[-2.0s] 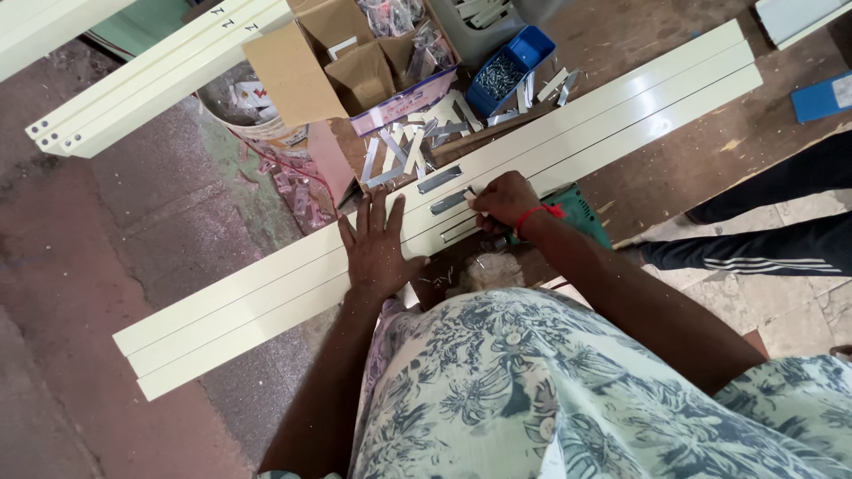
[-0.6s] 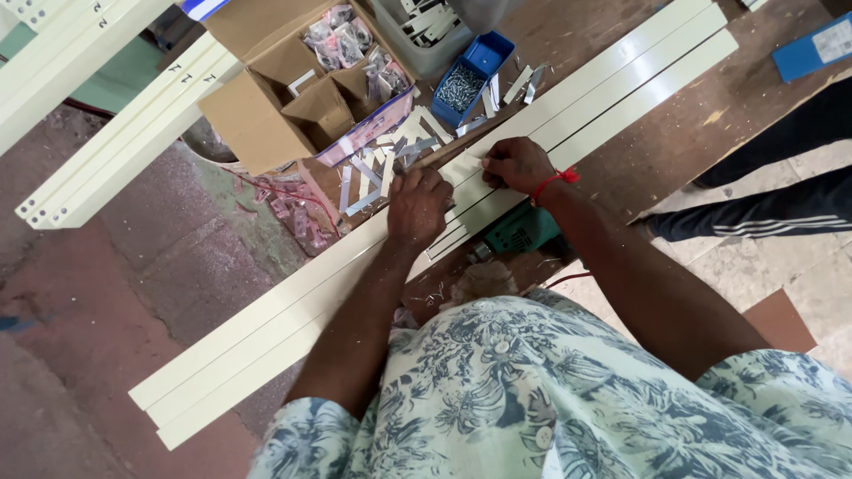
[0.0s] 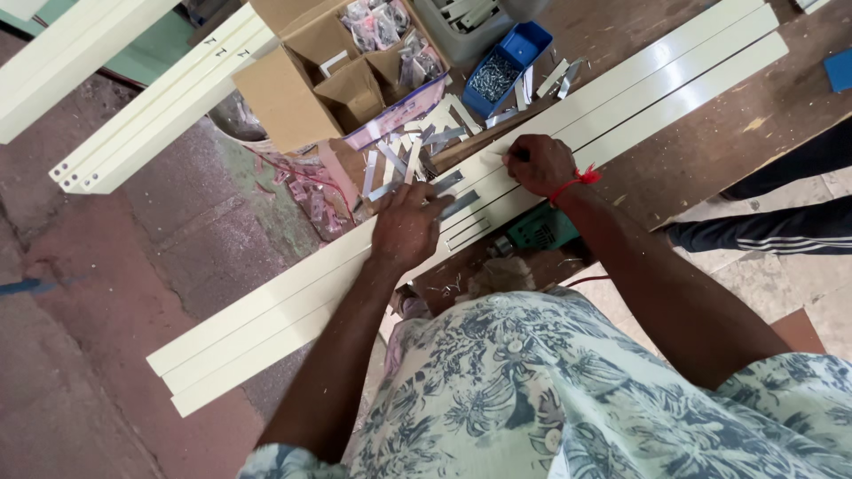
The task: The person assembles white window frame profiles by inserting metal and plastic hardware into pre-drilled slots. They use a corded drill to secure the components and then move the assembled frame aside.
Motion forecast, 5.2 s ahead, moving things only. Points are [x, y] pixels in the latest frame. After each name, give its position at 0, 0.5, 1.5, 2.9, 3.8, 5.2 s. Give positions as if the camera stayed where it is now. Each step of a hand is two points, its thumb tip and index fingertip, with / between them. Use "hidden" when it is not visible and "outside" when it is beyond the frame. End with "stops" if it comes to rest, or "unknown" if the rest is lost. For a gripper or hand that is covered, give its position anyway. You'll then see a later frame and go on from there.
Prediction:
small flat cream metal strip: [494, 158] [496, 155] [492, 158] [429, 187] [458, 168] [477, 150]
left hand: [433, 218]/[448, 199] [432, 223]/[434, 204] [407, 207]/[411, 190] [434, 266]/[404, 200] [439, 268]/[406, 199] [459, 180]/[454, 178]
right hand: [505, 159]/[512, 166] [505, 157]/[510, 162] [497, 160]/[504, 158] [438, 192]/[440, 187] [469, 162]/[470, 160] [486, 144]/[485, 147]

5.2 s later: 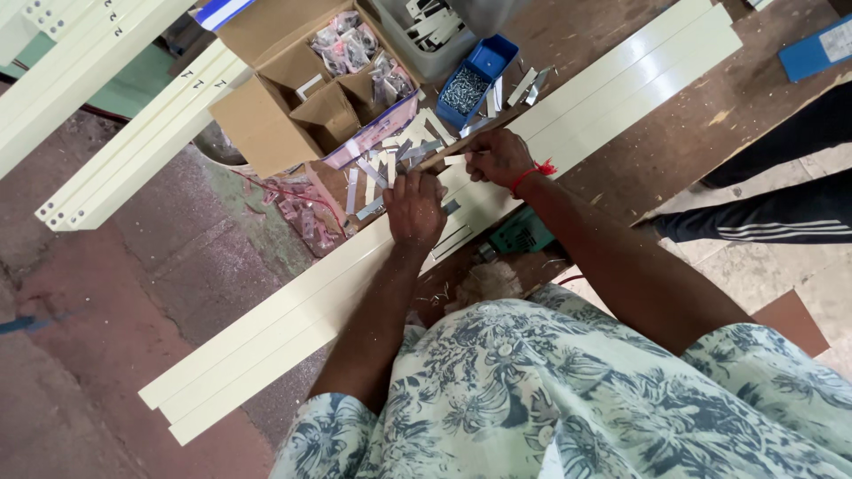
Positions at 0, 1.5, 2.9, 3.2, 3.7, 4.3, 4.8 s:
small flat cream metal strip: [457, 160] [443, 191] [456, 150] [457, 153] [469, 216] [466, 218] [455, 184]
left hand: [441, 190]/[436, 189] [428, 276]/[394, 210] [433, 182]/[432, 177] [434, 188]/[436, 179] [429, 284]/[386, 221] [421, 277]/[384, 218] [436, 262]/[410, 219]
right hand: [464, 153]/[464, 156] [444, 200]/[453, 211] [461, 160]/[465, 169] [461, 161]/[466, 172] [485, 220]/[480, 215] [463, 202]/[468, 200] [459, 184]/[459, 191]

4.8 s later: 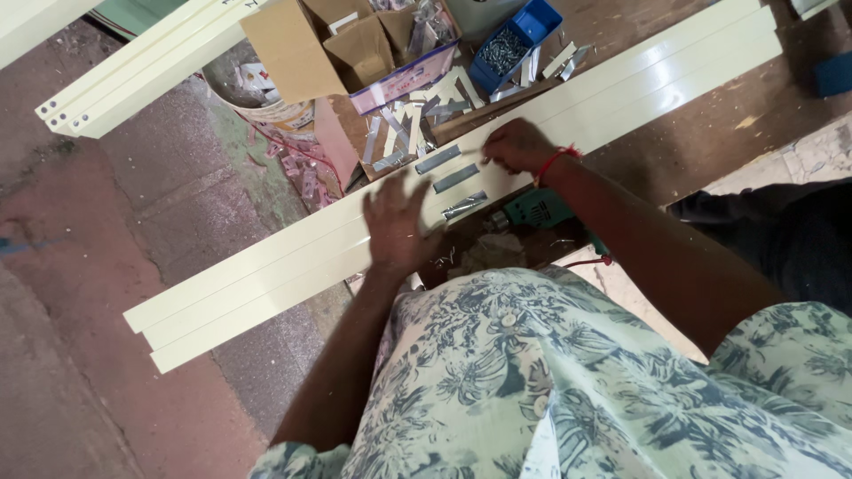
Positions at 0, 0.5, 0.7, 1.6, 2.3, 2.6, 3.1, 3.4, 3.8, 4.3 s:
small flat cream metal strip: [474, 153] [477, 141] [475, 144] [480, 188] [496, 152] [496, 153] [499, 150] [495, 194] [488, 200] [495, 194]
left hand: [443, 228]/[424, 181] [474, 202]/[473, 196] [460, 175]/[460, 170] [438, 234]/[417, 160] [485, 199]/[484, 194] [486, 194]/[490, 187] [473, 169]/[472, 168] [411, 196]/[398, 149] [431, 238]/[406, 162] [433, 237]/[407, 161]
right hand: [478, 153]/[477, 161] [485, 140]/[484, 148] [482, 140]/[482, 148] [494, 185]/[500, 186] [500, 145]/[504, 144] [499, 147]/[505, 147] [500, 146]/[504, 145] [504, 195]/[501, 187] [504, 206]/[496, 199] [507, 202]/[501, 187]

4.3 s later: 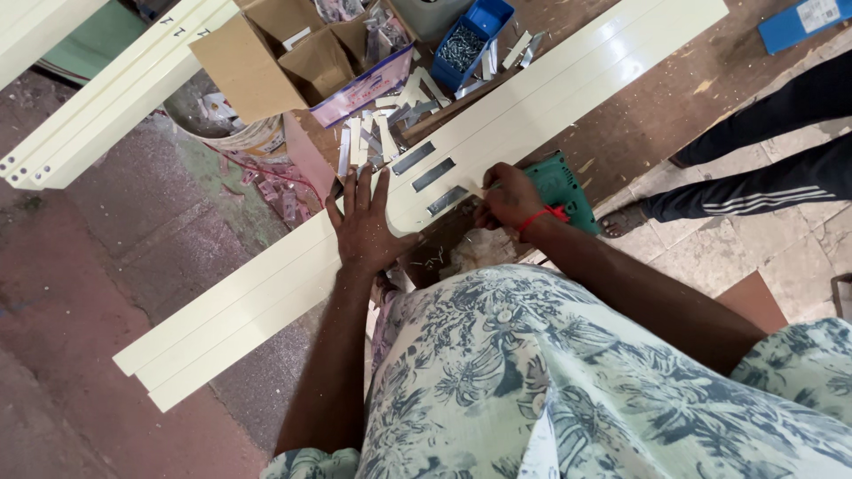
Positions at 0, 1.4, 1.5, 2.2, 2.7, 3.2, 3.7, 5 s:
small flat cream metal strip: [474, 189] [479, 125] [477, 125] [477, 125] [455, 146] [454, 150] [452, 151] hidden
left hand: [420, 240]/[383, 169] [445, 197]/[444, 179] [449, 196]/[449, 180] [418, 155]/[423, 135] [423, 236]/[426, 209] [422, 237]/[428, 210] [421, 236]/[427, 211] [385, 264]/[379, 254]
right hand: [487, 195]/[480, 181] [495, 125]/[488, 119] [492, 129]/[486, 122] [492, 128]/[486, 121] [466, 150]/[471, 151] [462, 153]/[469, 148] [462, 154]/[467, 152] [391, 50]/[406, 38]

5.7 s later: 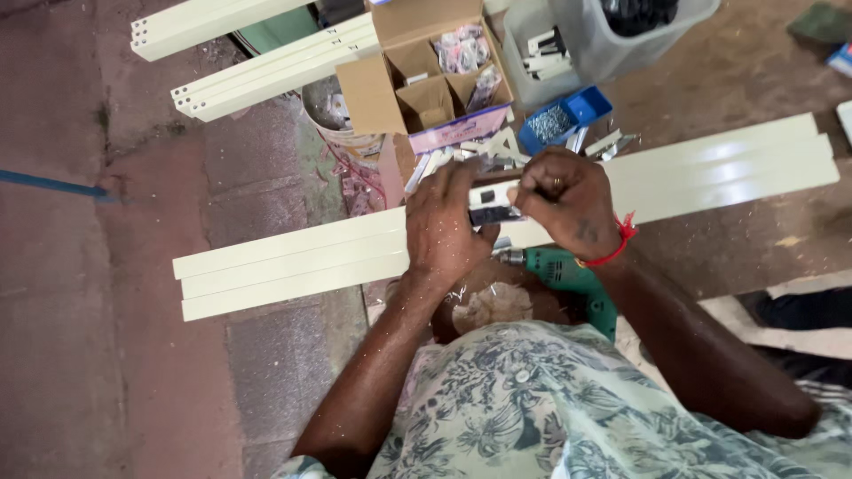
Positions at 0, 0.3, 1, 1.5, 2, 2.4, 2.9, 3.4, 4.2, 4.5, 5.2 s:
white and black window latch: [493, 200] [510, 234] [510, 224] [485, 238] [490, 245] [485, 236] [482, 237] [485, 251] [475, 207] [465, 200] [537, 135]
left hand: [489, 223]/[470, 165] [515, 263]/[495, 221] [499, 234]/[489, 210] [477, 245]/[472, 223] [498, 262]/[475, 237] [481, 249]/[468, 216] [467, 244]/[455, 221] [461, 236]/[460, 225] [494, 248]/[480, 204] [494, 216]/[483, 197] [503, 211]/[487, 183]
right hand: [507, 193]/[523, 190] [507, 255]/[517, 225] [510, 233]/[525, 231] [505, 263]/[518, 241] [497, 272]/[527, 244] [503, 255]/[525, 253] [498, 266]/[504, 260] [497, 257]/[505, 257] [505, 269]/[501, 224] [526, 241]/[516, 212] [574, 122]/[571, 121]

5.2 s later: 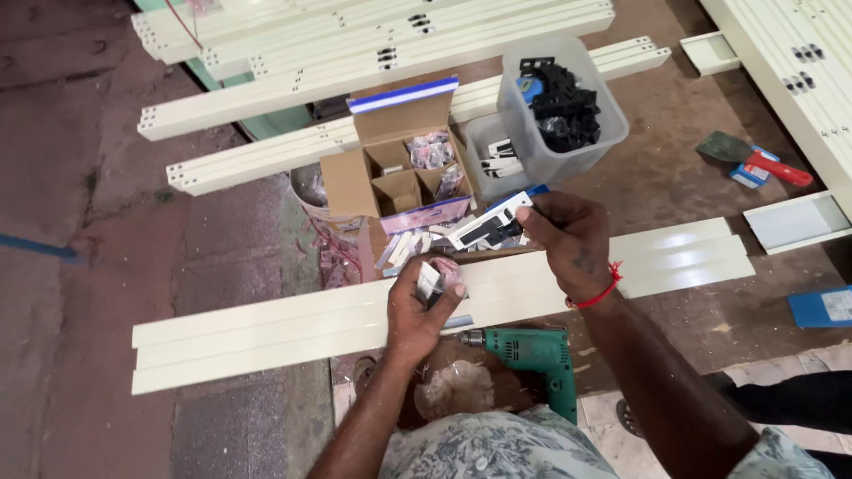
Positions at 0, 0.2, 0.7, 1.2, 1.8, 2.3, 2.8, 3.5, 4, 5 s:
white and black window latch: [490, 224] [477, 244] [453, 258] [447, 296] [450, 300] [447, 299] [444, 297] [444, 297] [444, 297] hidden
white and black window latch: [429, 281] [426, 286] [424, 296] [399, 316] [385, 344] [407, 328] [430, 302] [451, 320] [452, 322] hidden
window latch in pink plastic wrapper: [446, 278] [444, 280] [437, 290] [410, 315] [395, 339] [415, 328] [402, 338] [386, 340] [389, 338] [432, 313]
left hand: [461, 289]/[448, 263] [458, 298]/[452, 267] [446, 303]/[440, 280] [421, 324]/[411, 305] [404, 349]/[384, 321] [423, 337]/[410, 314] [420, 347]/[402, 329] [404, 345]/[389, 327] [405, 347]/[383, 326] [437, 333]/[417, 291]
right hand: [521, 215]/[519, 214] [504, 237]/[502, 238] [486, 249]/[476, 226] [464, 291]/[460, 290] [465, 305]/[463, 304] [433, 317]/[426, 306] [453, 290]/[444, 279] [466, 315]/[458, 314] [472, 324]/[449, 322] [458, 293]/[438, 296]

